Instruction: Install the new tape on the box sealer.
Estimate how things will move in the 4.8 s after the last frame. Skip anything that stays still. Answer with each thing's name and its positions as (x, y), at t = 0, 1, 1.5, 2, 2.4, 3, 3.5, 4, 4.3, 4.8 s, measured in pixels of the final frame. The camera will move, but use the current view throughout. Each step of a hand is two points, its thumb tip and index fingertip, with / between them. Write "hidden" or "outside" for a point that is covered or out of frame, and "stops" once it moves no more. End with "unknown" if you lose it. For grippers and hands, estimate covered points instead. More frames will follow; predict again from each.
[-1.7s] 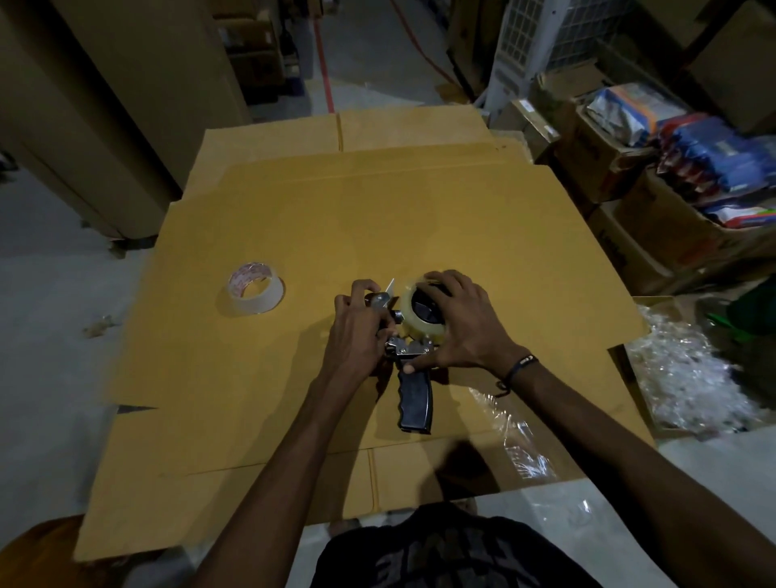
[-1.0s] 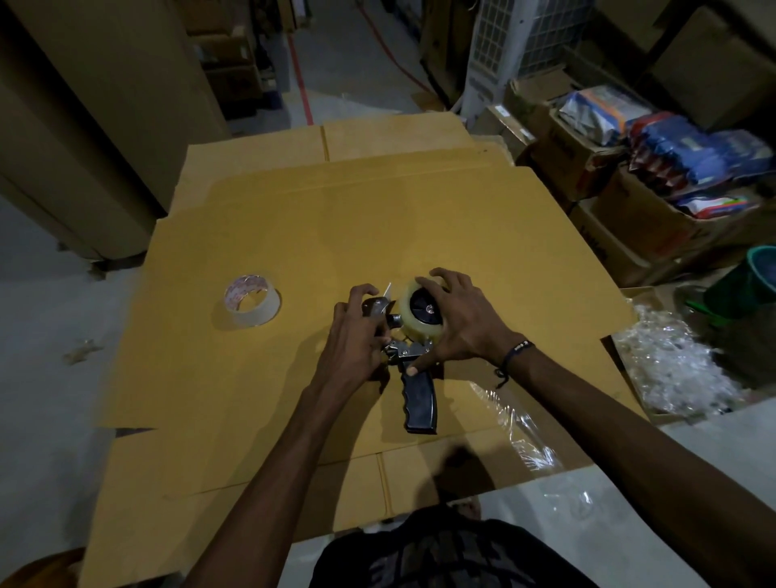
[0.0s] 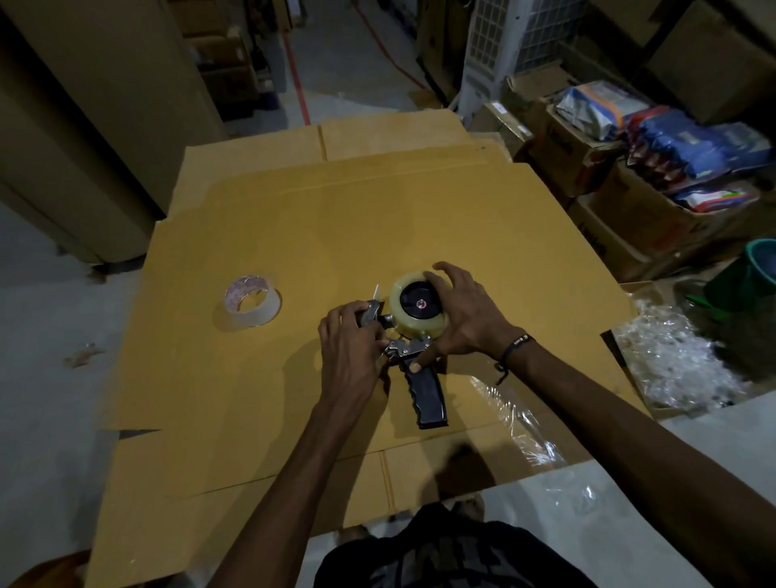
left hand: (378, 340)/(377, 333) (364, 337)/(368, 312) (359, 350)/(370, 325) (340, 367)/(356, 349) (341, 344)/(352, 324) (337, 337)/(347, 329) (338, 340)/(342, 342) (342, 328)/(354, 319) (339, 329)/(352, 313) (340, 335)/(351, 322)
right hand: (409, 369)/(425, 272) (404, 373)/(393, 274) (407, 371)/(424, 279) (405, 371)/(399, 271) (406, 374)/(387, 274) (406, 372)/(404, 268) (396, 369)/(417, 264) (396, 368)/(409, 265) (397, 361)/(432, 284) (378, 377)/(418, 340)

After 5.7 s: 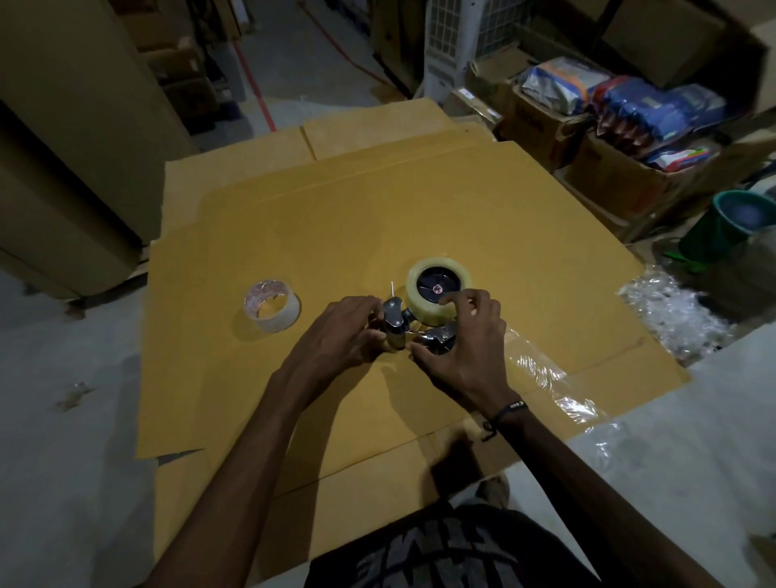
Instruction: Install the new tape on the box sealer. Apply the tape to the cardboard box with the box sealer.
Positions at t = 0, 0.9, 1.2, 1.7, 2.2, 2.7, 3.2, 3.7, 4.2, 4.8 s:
black-handled tape dispenser: (433, 336) (440, 335) (442, 334) (441, 326) (440, 319) (456, 300) (455, 292) (456, 292) (464, 304) (502, 308)
full yellowish clear tape roll: (438, 289) (438, 288) (440, 288) (438, 284) (438, 277) (458, 242) (458, 234) (461, 234) (464, 246) (499, 256)
left hand: (387, 330)/(380, 323) (414, 366)/(383, 343) (383, 348)/(375, 341) (395, 338)/(378, 302) (381, 337)/(368, 316) (377, 304)/(381, 317) (397, 309)/(418, 340) (393, 317)/(402, 319) (386, 312)/(391, 319) (393, 275)/(392, 276)
right hand: (410, 345)/(442, 305) (433, 356)/(464, 319) (441, 353)/(474, 321) (443, 334)/(462, 337) (448, 299)/(452, 326) (460, 300)/(483, 306) (465, 296)/(485, 300) (458, 303)/(487, 304) (470, 319)/(492, 301) (505, 328)/(533, 298)

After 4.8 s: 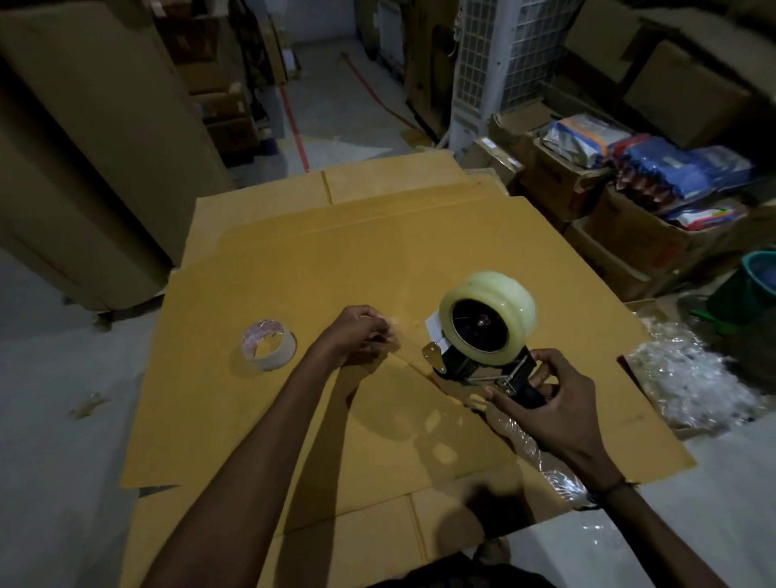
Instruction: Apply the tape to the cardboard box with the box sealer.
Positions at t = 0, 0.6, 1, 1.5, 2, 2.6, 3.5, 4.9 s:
black-handled tape dispenser: (487, 371) (503, 352) (492, 337) (523, 349) (525, 354) (527, 356) (551, 391) (655, 506)
full yellowish clear tape roll: (487, 318) (500, 301) (481, 292) (517, 305) (508, 312) (510, 312) (533, 341) (630, 439)
left hand: (387, 325)/(385, 326) (414, 302)/(412, 307) (422, 289)/(415, 293) (448, 298)/(443, 302) (431, 299)/(431, 295) (453, 333)/(451, 300) (454, 349)/(456, 317) (546, 399)/(504, 347)
right hand: (488, 393)/(520, 363) (507, 367)/(538, 343) (486, 355)/(519, 333) (521, 367)/(554, 342) (515, 376)/(547, 349) (516, 372)/(554, 349) (537, 411)/(577, 386) (634, 528)/(693, 488)

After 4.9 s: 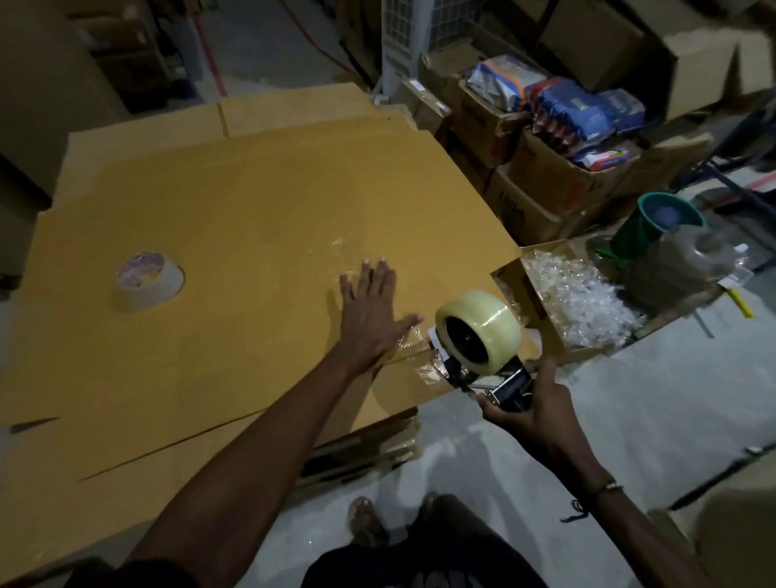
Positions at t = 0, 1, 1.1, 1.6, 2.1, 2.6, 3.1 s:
black-handled tape dispenser: (492, 383) (555, 454) (548, 448) (553, 444) (606, 420) (556, 331) (427, 252)
full yellowish clear tape roll: (478, 332) (537, 397) (528, 392) (532, 396) (578, 371) (518, 284) (388, 236)
left hand: (420, 310)/(388, 268) (423, 315)/(392, 276) (423, 315)/(393, 277) (422, 312)/(392, 275) (423, 314)/(392, 274) (401, 313)/(371, 269) (323, 288)/(294, 252)
right hand: (476, 403)/(520, 364) (539, 482)/(584, 448) (536, 478)/(579, 448) (544, 469)/(588, 448) (586, 451)/(642, 423) (527, 364)/(577, 326) (416, 270)/(439, 248)

